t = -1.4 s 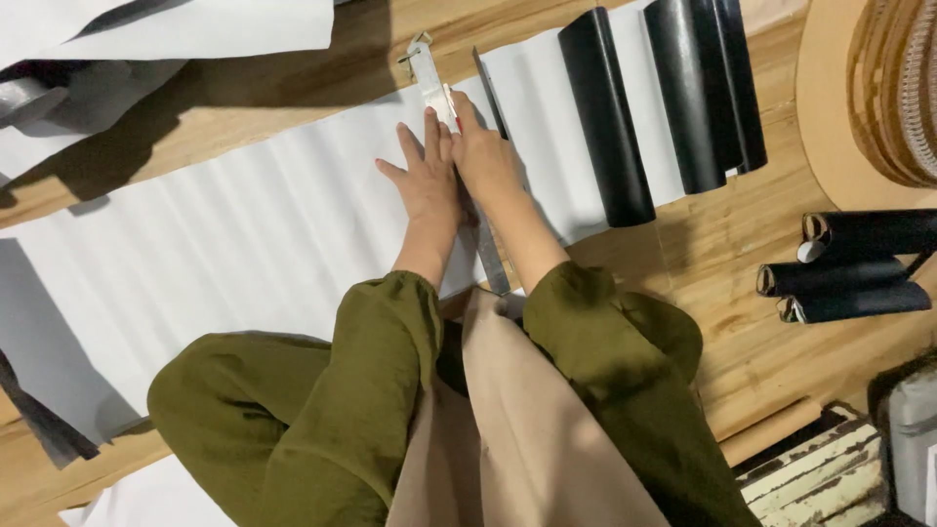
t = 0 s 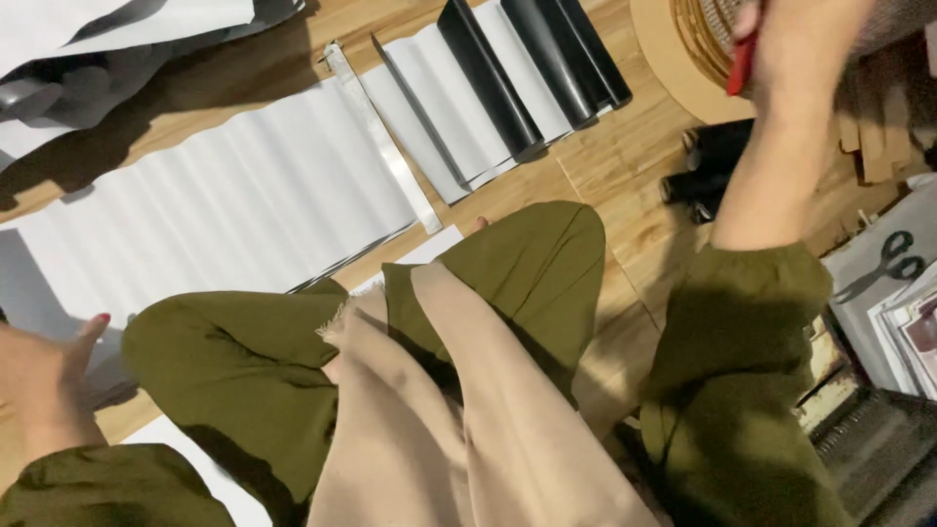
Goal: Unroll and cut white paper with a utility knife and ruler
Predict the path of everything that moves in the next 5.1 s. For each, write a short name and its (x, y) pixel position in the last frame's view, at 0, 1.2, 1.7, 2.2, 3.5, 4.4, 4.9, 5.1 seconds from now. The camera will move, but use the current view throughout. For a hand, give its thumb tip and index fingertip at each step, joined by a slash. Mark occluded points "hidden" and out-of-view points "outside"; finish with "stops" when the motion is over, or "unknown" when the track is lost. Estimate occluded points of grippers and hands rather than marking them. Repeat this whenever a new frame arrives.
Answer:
red utility knife: hidden (621, 290) (619, 318) hidden hidden hidden hidden hidden
metal ruler: (384, 139) (384, 139) (384, 139) (384, 139) (384, 139) (347, 133) (351, 142) (351, 142)
flat stack of white sheets: (205, 220) (190, 236) (163, 243) (168, 246) (195, 272) (211, 277) (224, 259) (222, 258)
left hand: (105, 306)/outside outside outside (18, 462)/(5, 464) (19, 414)/(8, 435) (12, 414)/(2, 427) (3, 412)/(3, 429) outside/(5, 426)

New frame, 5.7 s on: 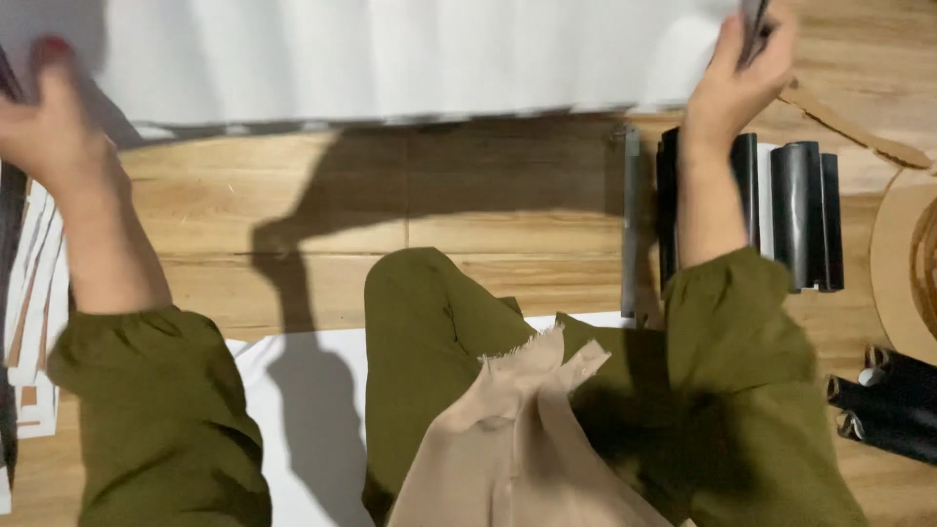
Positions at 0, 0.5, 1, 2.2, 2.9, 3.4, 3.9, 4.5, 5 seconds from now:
metal ruler: (631, 220) (631, 220) (625, 215) (831, 314) (701, 335) stops
curled black-and-white sheets: (754, 212) (754, 212) (754, 212) (704, 219) (572, 217) (568, 217) (585, 222) (612, 225) (644, 232)
left hand: (47, 43)/(9, 32) (383, 80)/(346, 35) (497, 268)/(497, 253) (627, 222)/(608, 210) (482, 226)/(462, 211) (480, 226)/(460, 210) (473, 223)/(452, 209) (477, 212)/(453, 208) (489, 204)/(467, 200)
right hand: (737, 20)/(742, 22) (667, 151)/(697, 124) (611, 258)/(630, 258) (810, 297)/(824, 294) (673, 238)/(674, 216) (682, 245)/(681, 206) (828, 259)/(870, 240) (790, 269)/(814, 228) (859, 306)/(885, 267)

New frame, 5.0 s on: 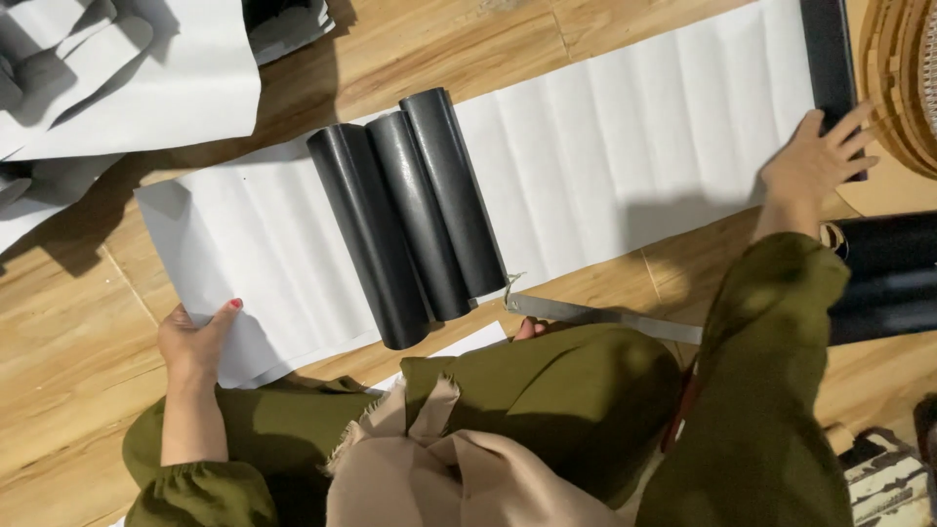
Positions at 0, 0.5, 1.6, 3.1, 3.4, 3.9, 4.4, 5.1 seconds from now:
curled black-and-white sheets: (490, 198) (460, 212) (434, 218) (443, 212) (479, 205) (511, 194) (497, 201) (483, 196)
right hand: (792, 179)/(817, 112) (587, 153)/(570, 120) (587, 200)/(636, 141) (692, 148)/(726, 145) (736, 133)/(777, 134) (819, 131)/(845, 143) (672, 131)/(717, 108) (771, 123)/(834, 76)

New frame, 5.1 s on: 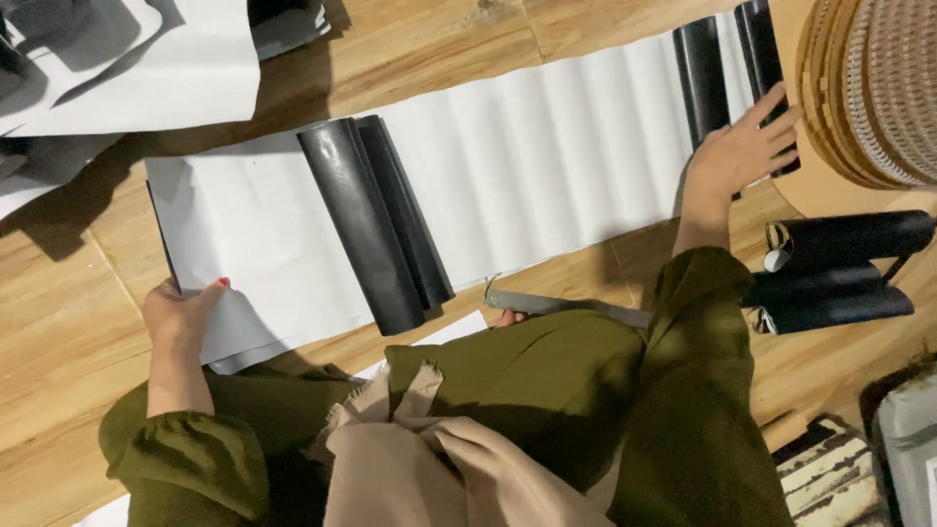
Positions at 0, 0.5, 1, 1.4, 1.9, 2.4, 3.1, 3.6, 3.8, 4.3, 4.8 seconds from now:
curled black-and-white sheets: (468, 190) (474, 191) (472, 196) (461, 204) (454, 197) (449, 246) (470, 295) (487, 330) (494, 346) stops
left hand: (224, 283)/(203, 293) (223, 282)/(199, 295) (223, 292)/(198, 285) (230, 292)/(205, 285) (217, 295)/(188, 286) (221, 314)/(195, 297) (281, 382)/(276, 356) (324, 415)/(285, 385) (329, 417)/(292, 386) (341, 430)/(289, 395) (391, 450)/(346, 409)
right hand: (725, 128)/(774, 85) (724, 163)/(720, 115) (429, 207)/(420, 179) (448, 231)/(431, 204) (503, 197)/(496, 167) (311, 321)/(281, 268) (417, 361)/(416, 329) (425, 391)/(416, 361) (427, 384)/(417, 354) (418, 390)/(416, 357) (416, 409)/(416, 389)

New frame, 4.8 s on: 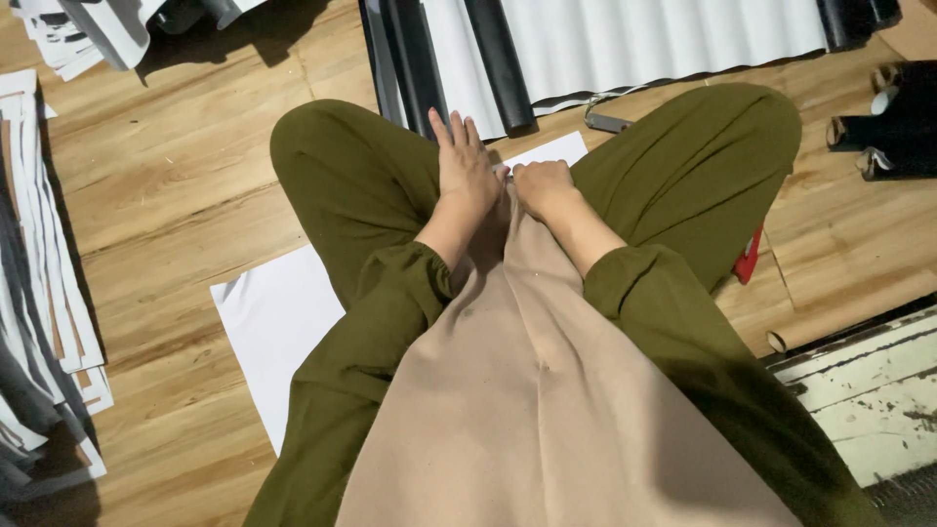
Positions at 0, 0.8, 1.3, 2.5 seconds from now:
left hand: (510, 169)/(475, 138) (514, 176)/(479, 165) (503, 172)/(467, 160) (487, 171)/(454, 167)
right hand: (524, 181)/(524, 174) (535, 198)/(528, 167) stops

